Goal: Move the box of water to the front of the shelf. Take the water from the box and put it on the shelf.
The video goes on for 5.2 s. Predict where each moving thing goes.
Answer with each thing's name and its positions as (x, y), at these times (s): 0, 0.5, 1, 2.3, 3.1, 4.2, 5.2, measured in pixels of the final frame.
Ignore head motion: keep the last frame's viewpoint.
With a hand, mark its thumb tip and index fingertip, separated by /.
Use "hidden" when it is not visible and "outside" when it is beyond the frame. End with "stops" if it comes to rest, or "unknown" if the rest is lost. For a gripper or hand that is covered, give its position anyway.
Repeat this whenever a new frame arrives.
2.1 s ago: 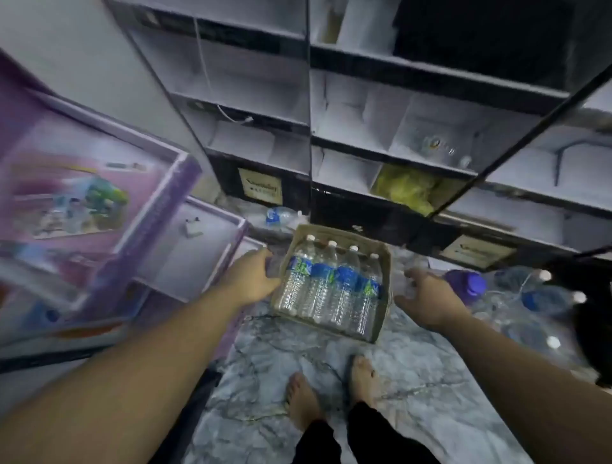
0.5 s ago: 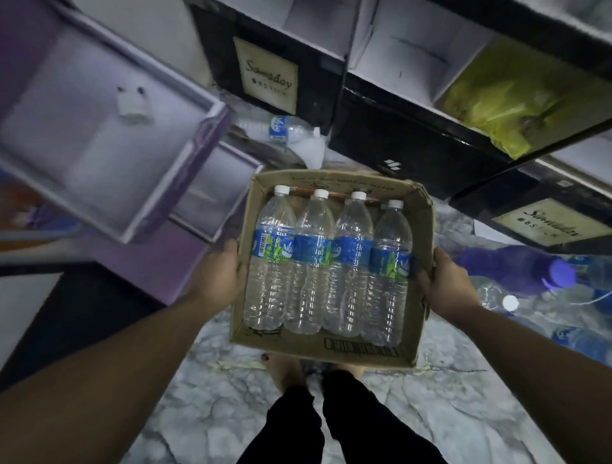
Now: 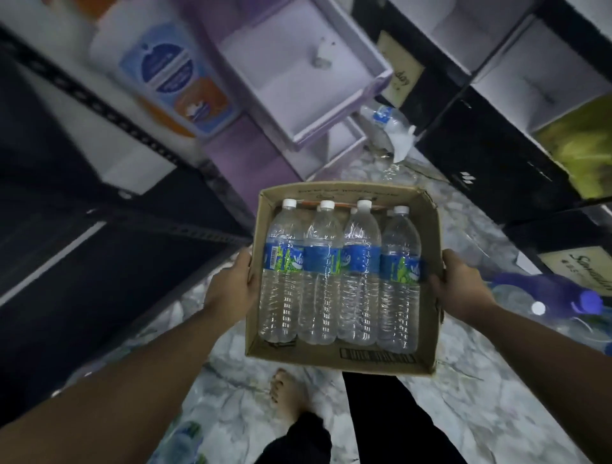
open cardboard box: (344, 277) (258, 329) (234, 337) (240, 333) (240, 333) (240, 333) hidden
clear water bottle with blue label: (321, 273) (229, 342) (214, 356) (227, 343) (171, 378) hidden hidden
clear water bottle with blue label: (360, 273) (260, 329) (233, 340) (247, 323) (194, 354) hidden hidden
clear water bottle with blue label: (282, 271) (192, 357) (188, 377) (205, 379) (205, 379) (205, 379) hidden
clear water bottle with blue label: (400, 278) (301, 317) (262, 321) (255, 337) (255, 337) (255, 337) hidden
left hand: (256, 272)/(248, 270) (172, 364)/(164, 370) (171, 390)/(163, 398) (215, 313)/(201, 309) (169, 366)/(150, 352) unknown
right hand: (432, 275)/(438, 270) (328, 296)/(332, 294) (273, 296)/(278, 294) (217, 313)/(229, 293) (186, 355)/(174, 323) unknown

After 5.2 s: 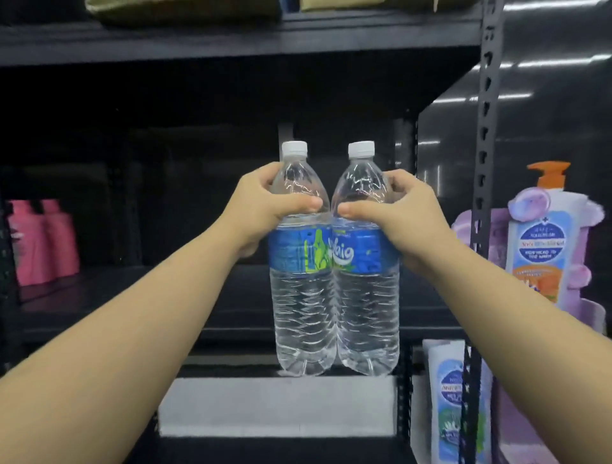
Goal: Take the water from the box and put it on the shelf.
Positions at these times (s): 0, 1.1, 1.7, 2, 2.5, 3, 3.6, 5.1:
clear water bottle with blue label: (302, 260) (298, 225) (300, 225) (301, 225) (299, 224) (315, 221) (319, 218) (333, 222)
clear water bottle with blue label: (365, 260) (342, 224) (343, 224) (344, 224) (342, 222) (351, 220) (350, 217) (365, 220)
left hand: (316, 209)/(308, 186) (324, 208)/(289, 172) (313, 231)/(280, 203) (321, 251)/(286, 212) (313, 272)/(288, 221) (328, 260)/(307, 231) (330, 251)/(311, 227) (336, 322)/(315, 287)
right hand: (340, 215)/(362, 187) (325, 209)/(357, 177) (330, 233)/(364, 203) (328, 251)/(367, 207) (328, 280)/(363, 217) (343, 266)/(363, 238) (343, 256)/(360, 239) (351, 314)/(362, 282)

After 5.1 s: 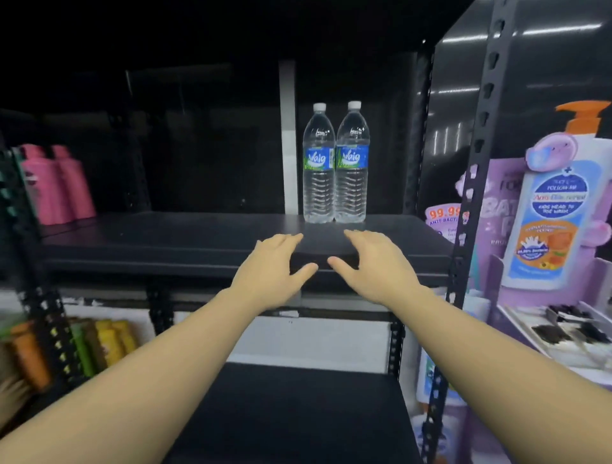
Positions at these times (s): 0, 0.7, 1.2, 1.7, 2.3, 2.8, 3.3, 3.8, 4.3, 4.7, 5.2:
clear water bottle with blue label: hidden outside outside outside outside outside outside outside (292, 457) (300, 300) (282, 160)
clear water bottle with blue label: hidden outside outside outside outside outside outside outside (366, 443) (377, 291) (341, 145)
left hand: (315, 262)/(300, 231) outside/(278, 412) outside outside outside outside outside outside outside/(280, 413) (327, 330)/(281, 262) (306, 180)/(271, 131)
right hand: (331, 256)/(348, 228) outside/(339, 423) outside outside outside outside outside outside outside/(371, 418) (350, 327)/(377, 271) (319, 178)/(343, 129)

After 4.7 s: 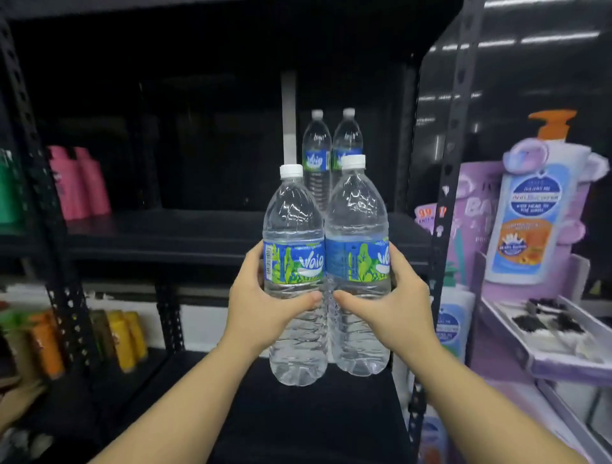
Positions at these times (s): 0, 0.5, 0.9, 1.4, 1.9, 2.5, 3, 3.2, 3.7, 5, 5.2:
clear water bottle with blue label: (295, 276) (281, 160) (293, 169) (300, 169) (300, 169) (297, 169) (297, 170) (297, 169) (306, 168) stops
clear water bottle with blue label: (358, 267) (331, 150) (333, 168) (340, 172) (340, 171) (338, 171) (339, 171) (342, 171) (343, 170) (336, 167) (336, 167)
left hand: (318, 301)/(280, 246) (302, 178)/(273, 137) (311, 183)/(288, 148) (319, 192)/(289, 162) (308, 195)/(288, 178) (311, 199)/(289, 176) (311, 211)/(287, 176) (312, 208)/(288, 175) (321, 202)/(299, 174) (305, 218)/(293, 201) (302, 234)/(292, 212)
right hand: (336, 297)/(357, 251) (313, 176)/(333, 136) (318, 185)/(336, 154) (338, 183)/(358, 151) (329, 195)/(357, 166) (327, 202)/(360, 170) (327, 217)/(355, 177) (330, 215)/(357, 186) (332, 211)/(354, 189) (331, 212)/(354, 205) (325, 228)/(346, 215)

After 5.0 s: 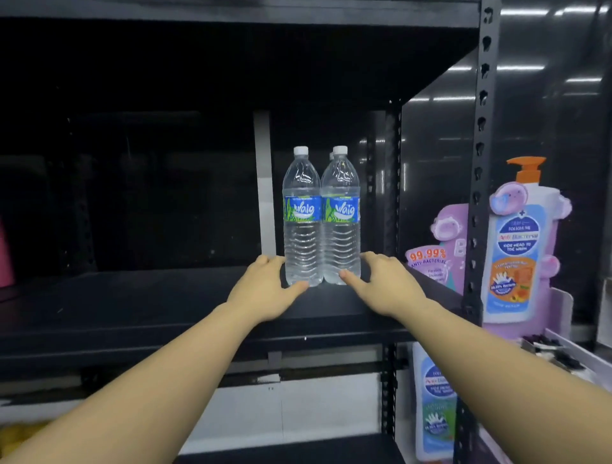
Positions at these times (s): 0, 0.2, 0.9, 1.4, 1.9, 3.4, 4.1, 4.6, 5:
clear water bottle with blue label: hidden hidden outside outside outside outside outside outside (371, 353)
clear water bottle with blue label: hidden hidden outside outside outside outside outside outside (449, 332)
left hand: (309, 281)/(286, 257) (317, 307)/(293, 275) outside outside outside outside outside outside/(355, 424) (360, 283)/(331, 251)
right hand: (341, 271)/(361, 259) (345, 296)/(360, 274) outside outside outside outside outside outside/(435, 411) (405, 271)/(404, 239)

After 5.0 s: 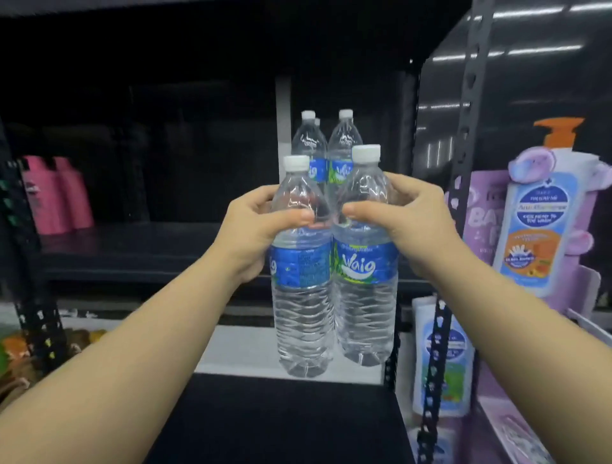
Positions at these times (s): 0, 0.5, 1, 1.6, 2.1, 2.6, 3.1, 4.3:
clear water bottle with blue label: (301, 266) (278, 166) (282, 176) (285, 181) (284, 182) (284, 182) (284, 182) (296, 181)
clear water bottle with blue label: (365, 256) (329, 158) (326, 175) (334, 182) (334, 182) (336, 181) (342, 180) (346, 181)
left hand: (312, 221)/(301, 198) (291, 120)/(286, 119) (294, 131)/(293, 128) (295, 222)/(281, 198) (295, 223)/(282, 198) (294, 223)/(282, 199) (295, 222)/(281, 197) (303, 235)/(287, 211)
right hand: (347, 212)/(354, 188) (318, 114)/(326, 102) (315, 142)/(329, 118) (328, 240)/(342, 216) (322, 242)/(350, 213) (318, 241)/(351, 212) (326, 235)/(349, 211) (335, 238)/(357, 216)

